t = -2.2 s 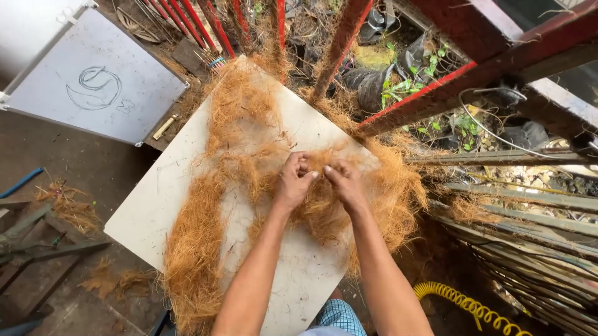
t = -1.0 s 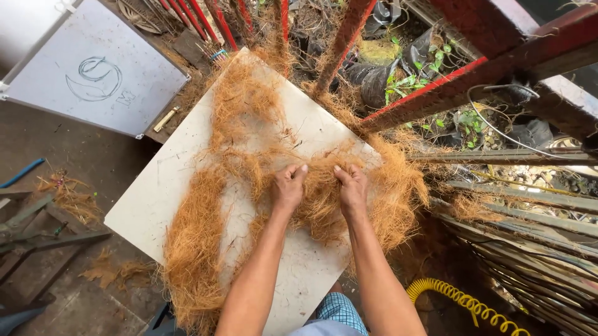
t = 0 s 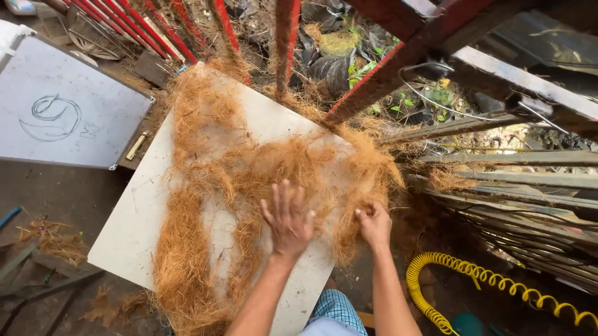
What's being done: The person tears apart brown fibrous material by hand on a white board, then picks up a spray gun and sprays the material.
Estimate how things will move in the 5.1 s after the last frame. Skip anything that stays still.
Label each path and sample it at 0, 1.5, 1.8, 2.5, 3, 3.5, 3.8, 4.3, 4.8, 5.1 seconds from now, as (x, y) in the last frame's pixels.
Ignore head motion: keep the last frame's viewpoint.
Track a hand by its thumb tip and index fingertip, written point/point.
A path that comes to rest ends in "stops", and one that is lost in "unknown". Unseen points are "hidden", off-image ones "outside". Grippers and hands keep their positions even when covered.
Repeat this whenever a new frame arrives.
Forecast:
loose spread of brown coconut fiber: (294, 173) (282, 168) (284, 161) (278, 162) (278, 162) (278, 162) (278, 162) (278, 162) (264, 168) (263, 161)
dense bundle of brown coconut fiber: (184, 257) (181, 273) outside (268, 302) (240, 278) (199, 258) (239, 269) (212, 277) (211, 282) (211, 282)
left hand: (309, 211)/(301, 186) (173, 315)/(156, 294) outside/(123, 315) outside (175, 291)/(200, 281) (157, 260)/(173, 251) (191, 288)/(209, 259) (187, 245)/(202, 226) (102, 155)/(114, 152) (147, 207)/(156, 193)
right hand: (355, 210)/(362, 200) (273, 214)/(277, 190) (288, 209)/(282, 183) (268, 315)/(265, 306) (271, 295)/(276, 290) outside outside (197, 253)/(202, 249) (245, 188)/(249, 187) (197, 150)/(213, 149)

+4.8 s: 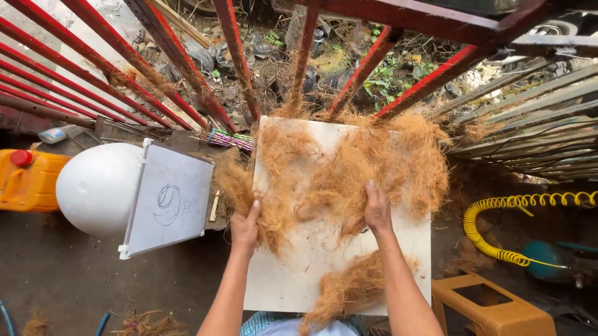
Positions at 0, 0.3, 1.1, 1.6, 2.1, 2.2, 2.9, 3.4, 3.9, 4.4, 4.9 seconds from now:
left hand: (261, 201)/(257, 199) (309, 225)/(296, 218) (281, 158)/(280, 156) (293, 164)/(292, 161) (277, 161)/(272, 157) (279, 160)/(271, 150) (307, 154)/(304, 150) (294, 216)/(275, 199) (197, 260)/(179, 244) (272, 205)/(267, 201) (257, 187)/(259, 190)
right hand: (371, 183)/(362, 185) (336, 166)/(336, 164) (352, 149)/(345, 158) (336, 141)/(336, 142) (355, 142)/(358, 138) (356, 139)/(360, 136) (367, 155)/(373, 149) (308, 182)/(303, 165) (306, 181)/(302, 162) (300, 204)/(293, 202) (366, 185)/(361, 194)

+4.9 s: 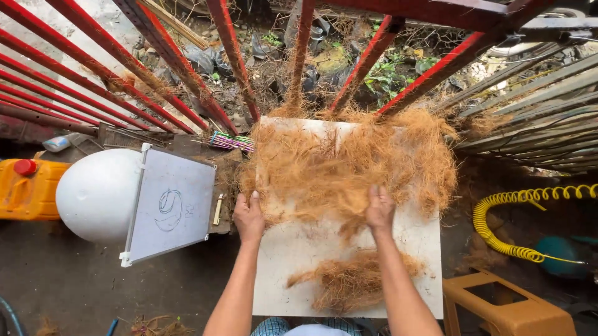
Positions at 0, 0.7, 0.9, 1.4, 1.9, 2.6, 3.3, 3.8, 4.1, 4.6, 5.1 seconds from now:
loose spread of brown coconut fiber: (346, 173) (349, 171) (349, 171) (358, 171) (383, 172) (367, 177) (364, 173) (359, 173) (359, 174) (364, 174) (367, 175)
dense bundle of brown coconut fiber: (353, 280) (353, 280) (353, 280) (353, 280) (372, 306) (356, 320) stops
left hand: (256, 193)/(259, 197) (264, 193)/(262, 202) (264, 195)/(261, 200) (285, 210)/(257, 195) (354, 295)/(348, 277) (346, 195)/(346, 206) (373, 207)/(374, 213) (324, 206)/(322, 207) (386, 231)/(384, 214) (395, 226)/(393, 214) (407, 190)/(404, 177)
right hand: (369, 188)/(364, 197) (411, 198)/(407, 209) (436, 201)/(427, 207) (438, 207)/(438, 207) (478, 191)/(467, 192) (402, 188)/(393, 195) (391, 198)/(383, 203) (434, 199)/(425, 203) (400, 200)/(395, 204) (455, 197)/(463, 197) (433, 195)/(433, 189)

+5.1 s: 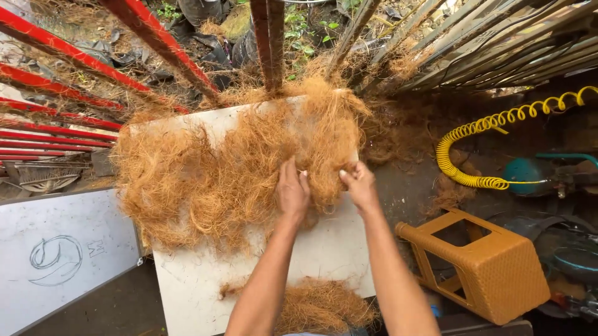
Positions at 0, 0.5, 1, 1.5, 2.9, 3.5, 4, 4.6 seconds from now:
left hand: (305, 176)/(300, 160) (312, 177)/(310, 175) (278, 162)/(277, 160) (311, 165)/(311, 165) (311, 157)/(307, 162) (293, 155)/(295, 167) (325, 166)/(320, 154) (327, 205)/(317, 187)
right hand: (340, 172)/(341, 164) (320, 176)/(326, 163) (339, 157)/(351, 148) (333, 166)/(342, 157) (319, 173)/(315, 164) (329, 160)/(329, 157) (384, 171)/(385, 168) (435, 164)/(454, 146)

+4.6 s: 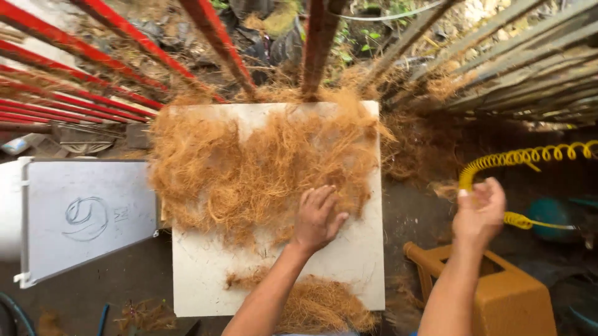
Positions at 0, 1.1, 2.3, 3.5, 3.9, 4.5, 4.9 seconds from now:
loose spread of brown coconut fiber: (266, 168) (261, 166) (258, 164) (259, 164) (267, 167) (245, 170) (254, 168)
left hand: (346, 212)/(338, 193) (277, 153)/(262, 137) (251, 152)/(232, 123) (220, 223)/(199, 217) (208, 214)/(208, 210) (226, 199)/(212, 178) (214, 195)/(216, 190)
right hand: (460, 191)/(484, 177) (278, 149)/(292, 150) (330, 143)/(341, 133) (287, 223)/(291, 210) (247, 200)/(258, 195) (235, 199)/(245, 188) (268, 185)/(268, 181)

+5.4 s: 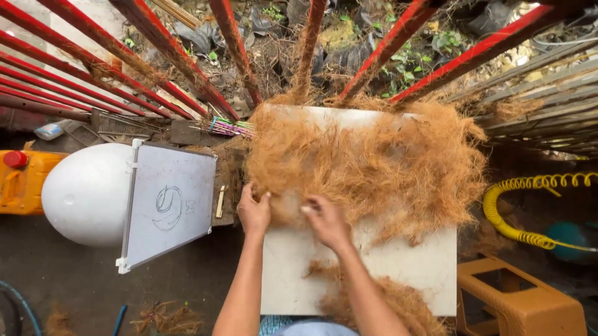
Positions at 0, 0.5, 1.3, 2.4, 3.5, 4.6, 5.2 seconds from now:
loose spread of brown coconut fiber: (360, 170) (360, 165) (361, 166) (361, 162) (361, 157) (365, 165) (364, 164)
left hand: (272, 189)/(253, 179) (260, 192)/(257, 191) (285, 186)/(272, 175) (287, 183)/(280, 174) (299, 152)/(301, 152) (283, 153)/(289, 152) (284, 172)/(272, 160)
right hand: (307, 201)/(311, 190) (319, 190)/(317, 192) (304, 198)/(302, 200) (288, 167)/(295, 172) (337, 152)/(335, 151) (310, 160)/(310, 161) (322, 161)/(322, 161)

